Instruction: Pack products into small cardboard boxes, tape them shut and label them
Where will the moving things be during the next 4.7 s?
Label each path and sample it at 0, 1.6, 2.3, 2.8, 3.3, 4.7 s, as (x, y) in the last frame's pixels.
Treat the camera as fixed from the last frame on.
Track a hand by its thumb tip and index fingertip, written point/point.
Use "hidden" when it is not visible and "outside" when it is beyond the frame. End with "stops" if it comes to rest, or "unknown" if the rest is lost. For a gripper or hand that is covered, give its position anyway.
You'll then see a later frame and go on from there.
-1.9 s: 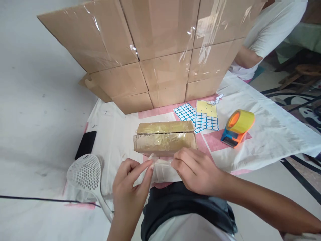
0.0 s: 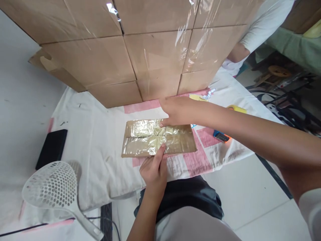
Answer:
left hand: (163, 155)/(163, 145) (164, 185)/(161, 173) (181, 185)/(191, 182) (189, 198)/(192, 202) (164, 191)/(171, 201) (165, 194)/(162, 205)
right hand: (162, 125)/(163, 114) (171, 175)/(183, 167) (199, 182)/(175, 179) unknown

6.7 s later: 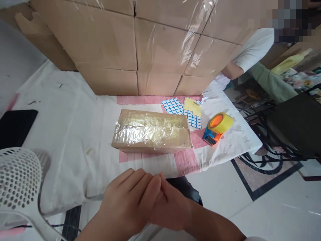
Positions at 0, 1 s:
small cardboard box: (152, 131) (161, 133)
left hand: (155, 182)/(156, 188) (151, 118)/(150, 124)
right hand: (161, 173)/(143, 207) (199, 165)/(192, 171)

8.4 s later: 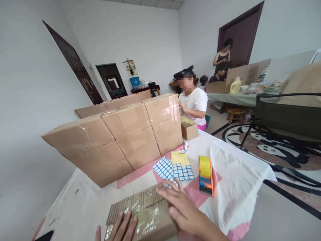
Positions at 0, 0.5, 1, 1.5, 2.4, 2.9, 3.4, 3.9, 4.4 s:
small cardboard box: (140, 216) (137, 218) (134, 219) stops
orange and blue tape dispenser with yellow roll: (206, 175) (206, 176) (213, 212) outside (205, 179) (213, 224) outside outside (205, 190)
strip of clear tape: hidden hidden hidden hidden (201, 217) hidden hidden hidden (195, 212)
right hand: (167, 210)/(159, 192) (205, 171)/(205, 166) (216, 200)/(202, 190) (223, 220)/(203, 200) (216, 166)/(208, 172) (224, 193)/(217, 216) (261, 232)/(244, 240) (222, 240)/(199, 230) (205, 181)/(199, 179)

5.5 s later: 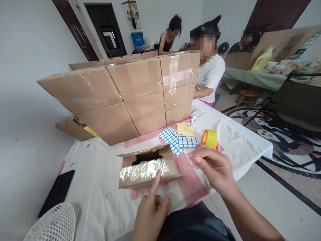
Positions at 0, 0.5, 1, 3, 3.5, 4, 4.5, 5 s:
strip of clear tape: (178, 169) (162, 157) (159, 155) hidden hidden hidden hidden hidden
small clump of white and blue labels: (192, 121) (192, 121) (192, 121) hidden hidden hidden (187, 131) (188, 138)
left hand: (170, 193)/(159, 174) (151, 165)/(154, 151) (158, 177)/(161, 163) (158, 174)/(163, 166) (158, 174)/(164, 166) (159, 175)/(164, 167) (172, 151)/(173, 150) (187, 138)/(187, 137)
right hand: (192, 159)/(191, 167) (163, 153)/(167, 159) (158, 152)/(161, 144) (183, 126)/(183, 124) (184, 126)/(184, 124) (187, 128)/(187, 126) (188, 133)/(186, 134) (191, 139)/(191, 136)

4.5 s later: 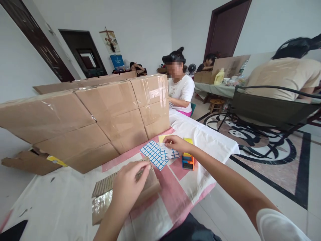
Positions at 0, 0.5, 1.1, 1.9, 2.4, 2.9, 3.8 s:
small clump of white and blue labels: (165, 143) (166, 149) (171, 151) (172, 151) (174, 153) (173, 150) (163, 141)
single small white label: hidden hidden hidden hidden hidden (165, 152) (150, 169)
left hand: (148, 167)/(149, 165) (162, 150)/(163, 149) (168, 151)/(168, 151) (169, 152)/(168, 154) (169, 153)/(169, 156) (166, 150)/(165, 154) (147, 170)/(149, 173)
right hand: (165, 145)/(164, 146) (167, 150)/(166, 147) (168, 154)/(166, 154) (168, 154)/(167, 154) (169, 155)/(170, 156) (172, 152)/(173, 155) (161, 143)/(162, 144)

